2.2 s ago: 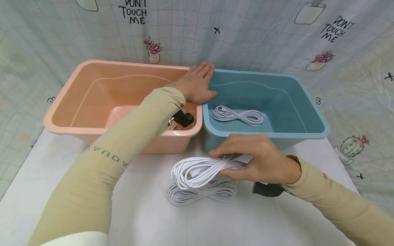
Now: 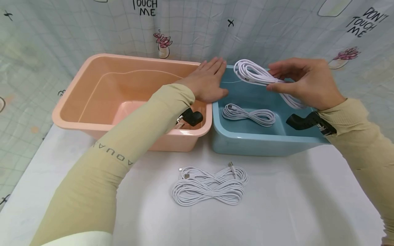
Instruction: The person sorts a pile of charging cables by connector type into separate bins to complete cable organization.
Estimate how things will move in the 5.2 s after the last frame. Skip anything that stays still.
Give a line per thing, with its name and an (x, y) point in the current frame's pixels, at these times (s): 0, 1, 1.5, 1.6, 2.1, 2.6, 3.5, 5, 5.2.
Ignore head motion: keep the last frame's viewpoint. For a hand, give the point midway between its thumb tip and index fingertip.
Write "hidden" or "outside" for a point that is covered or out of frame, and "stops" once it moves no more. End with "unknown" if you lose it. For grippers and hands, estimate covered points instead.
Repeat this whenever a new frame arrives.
coiled white charging cable: (271, 81) (267, 86) (250, 118) stops
right hand: (270, 78) (266, 83) (267, 82) (267, 82) (266, 82) (262, 87) (246, 121) (209, 179) (207, 181)

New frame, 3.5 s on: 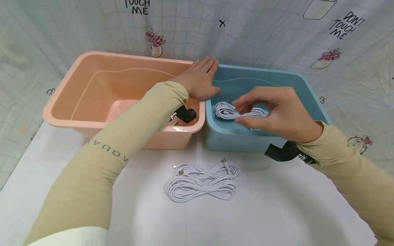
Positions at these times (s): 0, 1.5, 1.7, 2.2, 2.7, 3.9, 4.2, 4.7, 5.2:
coiled white charging cable: (201, 189) (201, 189) (201, 189) (201, 189) (200, 187) (201, 188) (202, 189) (205, 181) (206, 178)
right hand: (237, 117) (202, 174) (201, 176) (198, 183) (195, 190) (197, 189) (198, 188) (199, 182) (199, 179)

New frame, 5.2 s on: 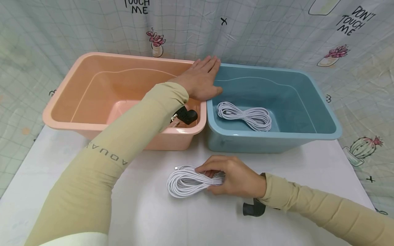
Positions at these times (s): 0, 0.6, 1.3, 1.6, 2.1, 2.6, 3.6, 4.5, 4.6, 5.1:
coiled white charging cable: (207, 180) (208, 181) (211, 181) (212, 178) (219, 172) (234, 156) (270, 94) (263, 77) (261, 78) (255, 84)
right hand: (200, 182) (202, 181) (204, 180) (206, 177) (214, 170) (231, 155) (275, 93) (262, 73) (260, 75) (254, 80)

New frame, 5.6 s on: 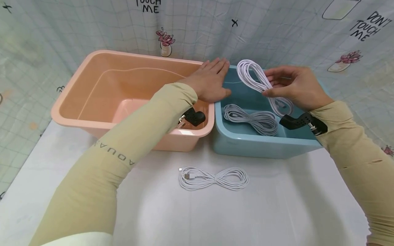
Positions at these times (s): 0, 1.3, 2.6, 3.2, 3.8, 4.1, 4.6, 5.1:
coiled white charging cable: (266, 88) (249, 120) stops

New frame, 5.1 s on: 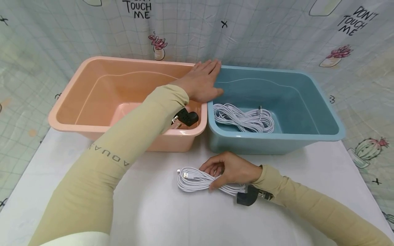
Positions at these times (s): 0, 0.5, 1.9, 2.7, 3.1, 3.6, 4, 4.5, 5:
coiled white USB cable: (211, 182) (217, 183) (236, 165) (246, 116) (255, 97) (260, 89) (258, 90) (254, 94) (243, 117)
right hand: (203, 181) (207, 181) (230, 165) (244, 115) (251, 94) (257, 84) (254, 86) (249, 90) (252, 87)

